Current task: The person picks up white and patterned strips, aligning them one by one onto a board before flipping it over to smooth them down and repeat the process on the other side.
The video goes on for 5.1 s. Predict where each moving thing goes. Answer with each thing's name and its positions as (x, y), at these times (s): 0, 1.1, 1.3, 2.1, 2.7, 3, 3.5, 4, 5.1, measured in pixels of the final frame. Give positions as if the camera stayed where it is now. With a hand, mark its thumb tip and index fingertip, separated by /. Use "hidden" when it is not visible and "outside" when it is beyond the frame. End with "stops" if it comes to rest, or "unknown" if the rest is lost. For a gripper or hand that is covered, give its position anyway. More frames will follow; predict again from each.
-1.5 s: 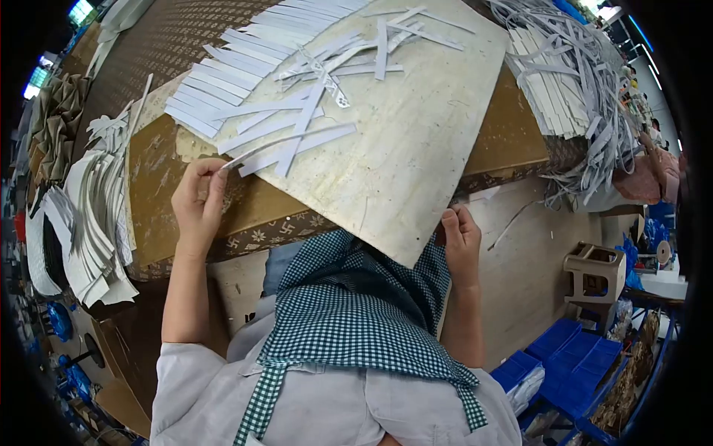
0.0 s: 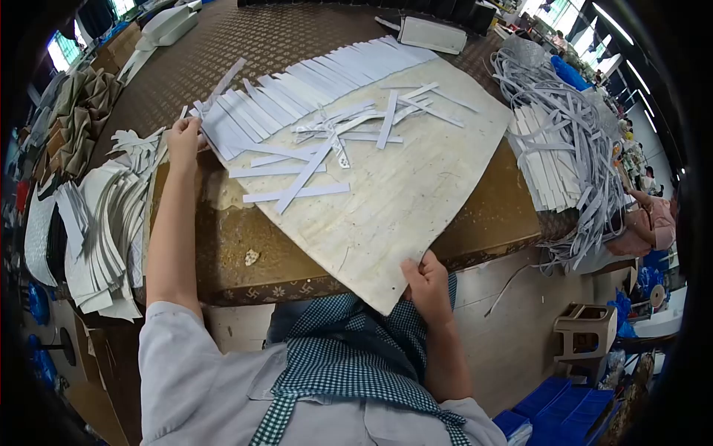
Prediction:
large cream board: (373, 167) (380, 198) stops
white strip: (223, 85) (367, 285) (371, 281) (363, 288) stops
white strip: (303, 177) (303, 177) (303, 177) (303, 177) (303, 177) (303, 177) (316, 178) (312, 214) (366, 278)
left hand: (196, 112)/(197, 115) (323, 248)/(327, 243) (324, 245)/(321, 243) (325, 249)/(323, 244) (321, 273)/(347, 262) (319, 287)/(351, 270) (293, 229)/(293, 212) (263, 228)/(260, 224) (335, 244)/(332, 240)
right hand: (405, 260)/(402, 259) (404, 307)/(405, 296) (404, 307)/(409, 302) (395, 311)/(397, 308) (389, 308)/(390, 307) (391, 308)/(388, 308) (420, 302)/(407, 301) (435, 293)/(439, 276) (407, 307)/(408, 306)

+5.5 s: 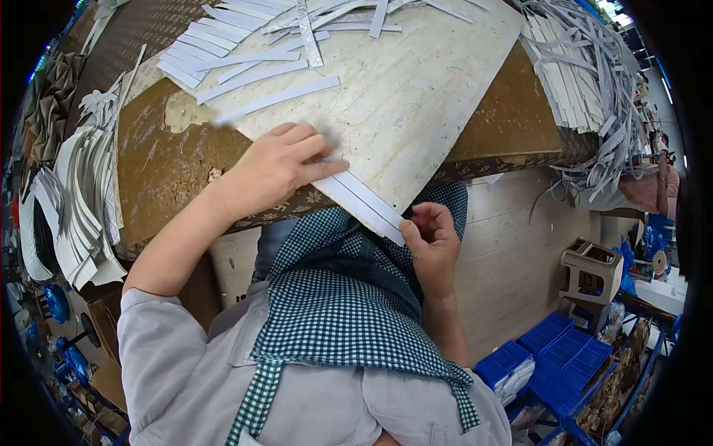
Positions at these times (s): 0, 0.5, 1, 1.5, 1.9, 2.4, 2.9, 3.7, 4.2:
white strip: (277, 98) (277, 98) (285, 96) (362, 165) (376, 170) (379, 171) (370, 176) (371, 182) (365, 176)
left hand: (313, 169)/(340, 160) (308, 184)/(339, 162) (233, 114)/(229, 108) (317, 127)/(317, 122) (332, 125)/(330, 120) (320, 137)/(319, 134) (319, 135)/(319, 132) (311, 163)/(326, 154) (278, 121)/(287, 109)
right hand: (405, 221)/(410, 214) (385, 212)/(378, 209) (442, 202)/(446, 184) (427, 205)/(424, 188) (424, 209)/(426, 197) (432, 209)/(432, 197) (420, 213)/(422, 205) (418, 213)/(420, 211) (397, 218)/(401, 211)

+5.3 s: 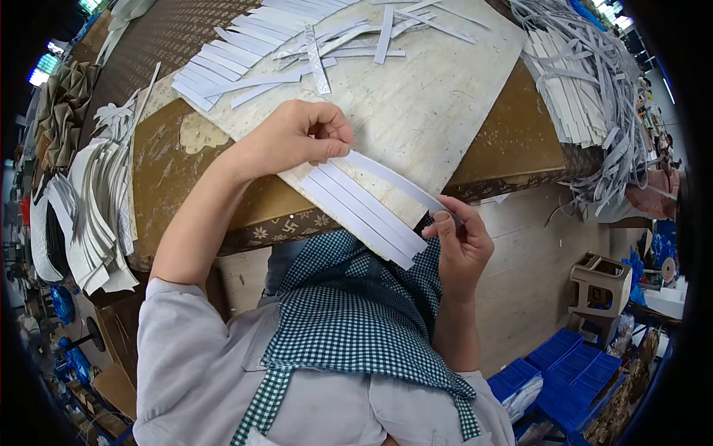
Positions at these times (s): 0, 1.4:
white strip: (396, 181) (376, 191)
left hand: (344, 151)/(346, 148) (335, 149)/(331, 146)
right hand: (441, 215)/(444, 197) (418, 222)/(420, 222)

